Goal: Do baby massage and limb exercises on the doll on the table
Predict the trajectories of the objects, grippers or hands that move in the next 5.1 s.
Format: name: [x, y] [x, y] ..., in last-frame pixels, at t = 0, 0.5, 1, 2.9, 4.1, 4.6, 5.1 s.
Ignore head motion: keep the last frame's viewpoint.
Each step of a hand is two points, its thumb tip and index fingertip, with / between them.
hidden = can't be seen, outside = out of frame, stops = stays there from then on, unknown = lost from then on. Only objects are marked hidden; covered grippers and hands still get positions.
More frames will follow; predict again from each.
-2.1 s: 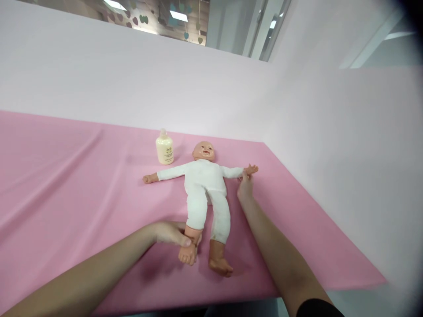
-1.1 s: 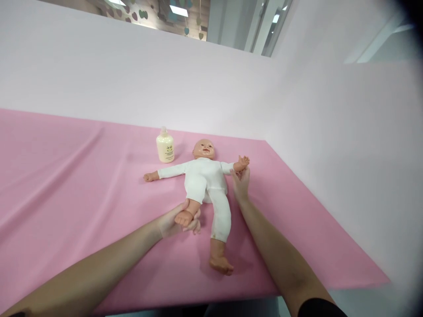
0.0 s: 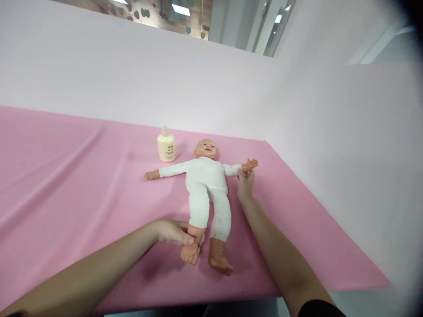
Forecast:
left hand: [190, 242]/[199, 245] [193, 254]/[199, 256] [185, 198]/[190, 221] [185, 213]/[189, 232] unknown
right hand: [240, 169]/[248, 161] [242, 170]/[250, 165] [233, 170]/[242, 160] [242, 168]/[249, 161] [231, 171]/[236, 162] [244, 170]/[248, 165] [239, 169]/[248, 162]

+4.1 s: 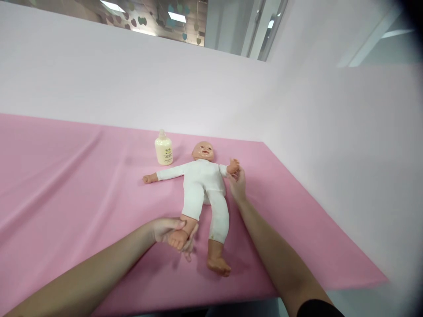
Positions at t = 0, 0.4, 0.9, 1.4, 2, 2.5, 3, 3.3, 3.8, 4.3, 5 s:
right hand: [228, 173]/[233, 163] [241, 171]/[246, 167] [236, 171]/[245, 163] [215, 181]/[213, 172] [231, 172]/[235, 163] [244, 171]/[250, 167] [239, 170]/[245, 162] [226, 174]/[231, 164] [215, 181]/[215, 172] [237, 170]/[245, 161] [242, 171]/[249, 166]

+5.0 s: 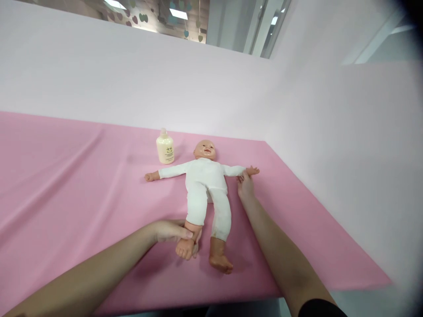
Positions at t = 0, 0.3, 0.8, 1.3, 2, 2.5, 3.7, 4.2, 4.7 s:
left hand: [192, 237]/[196, 243] [184, 199]/[186, 218] [188, 192]/[190, 207] [190, 215]/[194, 229] [193, 201]/[198, 210] [198, 207]/[196, 199] [246, 165]/[244, 170] [250, 171]/[245, 173] [242, 161]/[245, 167]
right hand: [244, 170]/[251, 165] [234, 170]/[241, 159] [217, 180]/[214, 172] [230, 172]/[235, 162] [244, 171]/[250, 165] [252, 166]/[249, 162] unknown

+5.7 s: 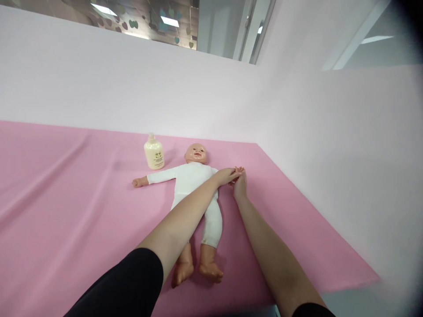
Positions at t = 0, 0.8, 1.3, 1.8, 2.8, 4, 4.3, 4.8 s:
left hand: [241, 173]/[239, 178] [240, 171]/[239, 177] [241, 173]/[239, 177] [238, 181]/[239, 174] [238, 179]/[242, 173] stops
right hand: [242, 168]/[235, 168] [236, 169]/[236, 170] [239, 169]/[239, 170] [237, 170]/[240, 170] [248, 170]/[242, 169] stops

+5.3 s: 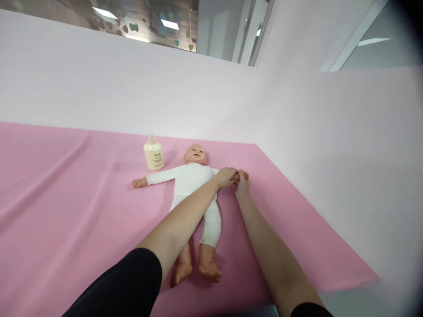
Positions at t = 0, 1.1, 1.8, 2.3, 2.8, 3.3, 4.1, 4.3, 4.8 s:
left hand: [236, 181]/[238, 174] [235, 178]/[239, 165] [238, 175]/[242, 166] [235, 181]/[241, 167] [238, 180]/[239, 173] [238, 181]/[239, 173] [237, 179]/[240, 170] stops

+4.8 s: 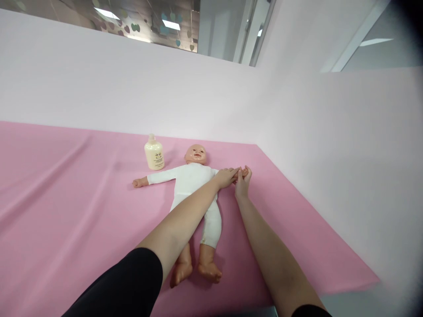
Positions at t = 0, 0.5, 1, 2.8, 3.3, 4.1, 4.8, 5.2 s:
left hand: [237, 177]/[240, 169] [237, 177]/[238, 172] [237, 177]/[239, 172] [236, 179]/[234, 173] [237, 181]/[233, 174] [235, 179]/[233, 175] [232, 181]/[234, 170] [230, 180]/[233, 170]

